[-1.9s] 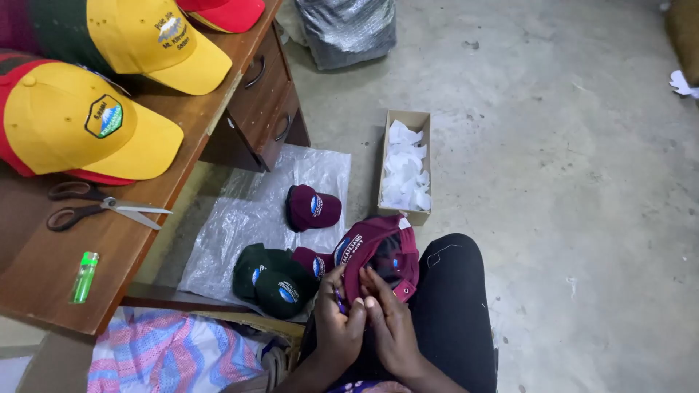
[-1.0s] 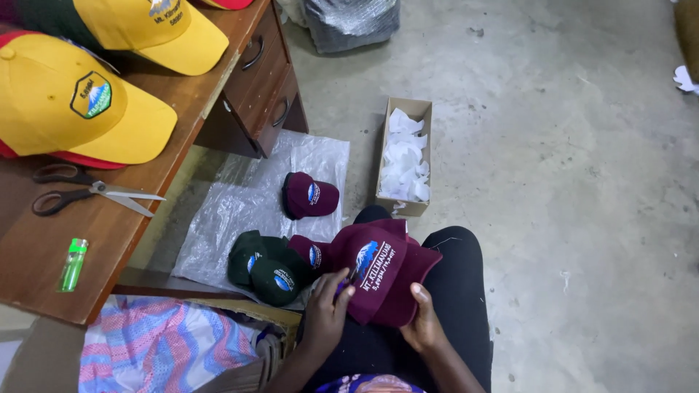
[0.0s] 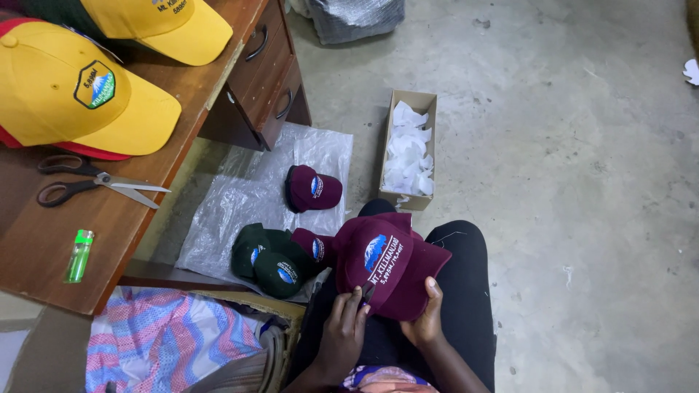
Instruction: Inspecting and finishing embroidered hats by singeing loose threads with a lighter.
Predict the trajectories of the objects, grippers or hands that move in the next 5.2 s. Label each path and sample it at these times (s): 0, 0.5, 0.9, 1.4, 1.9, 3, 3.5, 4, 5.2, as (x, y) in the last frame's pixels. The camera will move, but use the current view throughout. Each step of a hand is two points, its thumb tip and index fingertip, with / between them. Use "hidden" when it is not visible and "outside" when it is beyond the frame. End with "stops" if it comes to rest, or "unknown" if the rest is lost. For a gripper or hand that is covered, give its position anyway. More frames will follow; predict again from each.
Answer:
small purple thread snips: (364, 297) (365, 295) (362, 295) (364, 294) (356, 285) (362, 284) stops
left hand: (368, 309)/(359, 290) (367, 309)/(365, 289) (365, 308)/(358, 288) (363, 306)/(360, 286) (357, 294)/(364, 274) (363, 291)/(366, 275) stops

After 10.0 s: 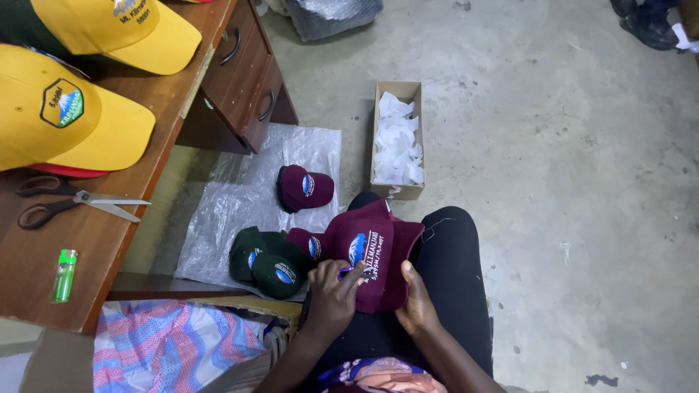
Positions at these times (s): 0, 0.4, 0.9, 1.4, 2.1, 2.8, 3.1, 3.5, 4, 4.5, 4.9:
right hand: (407, 265)/(388, 256) (409, 264)/(388, 256) (407, 265)/(385, 257) (407, 268)/(383, 258) (405, 274)/(385, 258) (406, 282)/(388, 259) (406, 282)/(389, 260) (404, 283)/(388, 260) (402, 284)/(389, 261) stops

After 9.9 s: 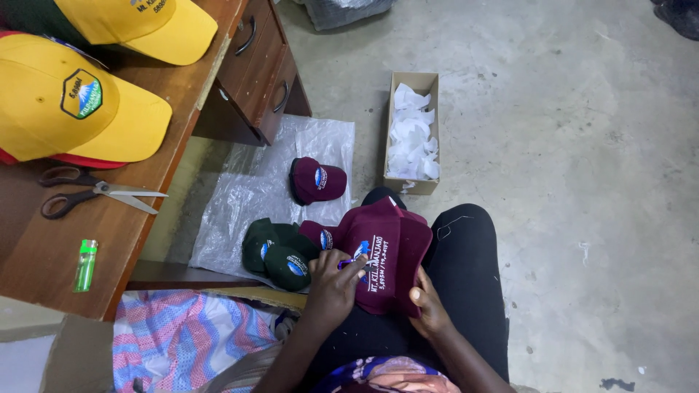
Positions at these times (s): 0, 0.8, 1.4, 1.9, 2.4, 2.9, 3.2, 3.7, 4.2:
left hand: (358, 275)/(366, 256) (358, 267)/(364, 253) (359, 267)/(365, 253) (361, 271)/(365, 255) (361, 266)/(364, 254) (360, 267)/(363, 252) (362, 267)/(366, 255) (364, 278)/(365, 260) (374, 279)/(378, 261)
right hand: (413, 294)/(400, 254) (413, 288)/(397, 253) (414, 288)/(404, 253) (412, 292)/(401, 252) (409, 291)/(403, 253) (408, 290)/(398, 253) (413, 289)/(398, 253) (417, 279)/(399, 250) (415, 279)/(399, 252)

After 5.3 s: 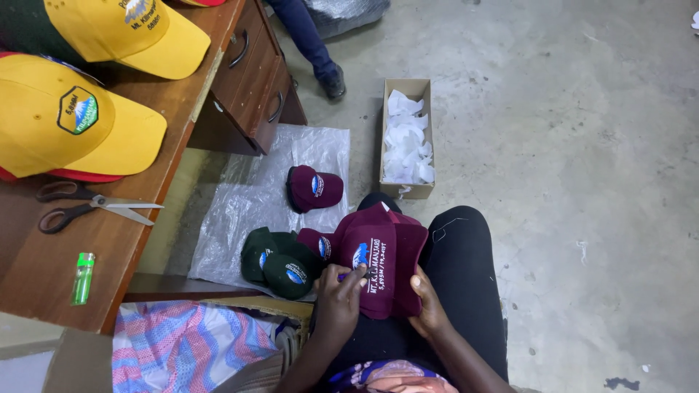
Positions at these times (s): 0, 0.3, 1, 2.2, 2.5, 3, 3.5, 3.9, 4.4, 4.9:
left hand: (362, 284)/(365, 266) (358, 279)/(365, 264) (360, 278)/(365, 263) (363, 277)/(366, 258) (354, 284)/(355, 260) (362, 296)/(363, 273) (364, 297)/(365, 277) (368, 298)/(369, 277) stops
right hand: (413, 279)/(396, 255) (413, 280)/(397, 255) (414, 283)/(397, 255) (427, 249)/(398, 243) (419, 285)/(396, 252) (410, 310)/(395, 268) (408, 311)/(397, 267) (407, 310)/(395, 269) (410, 305)/(399, 268) (412, 302)/(398, 267)

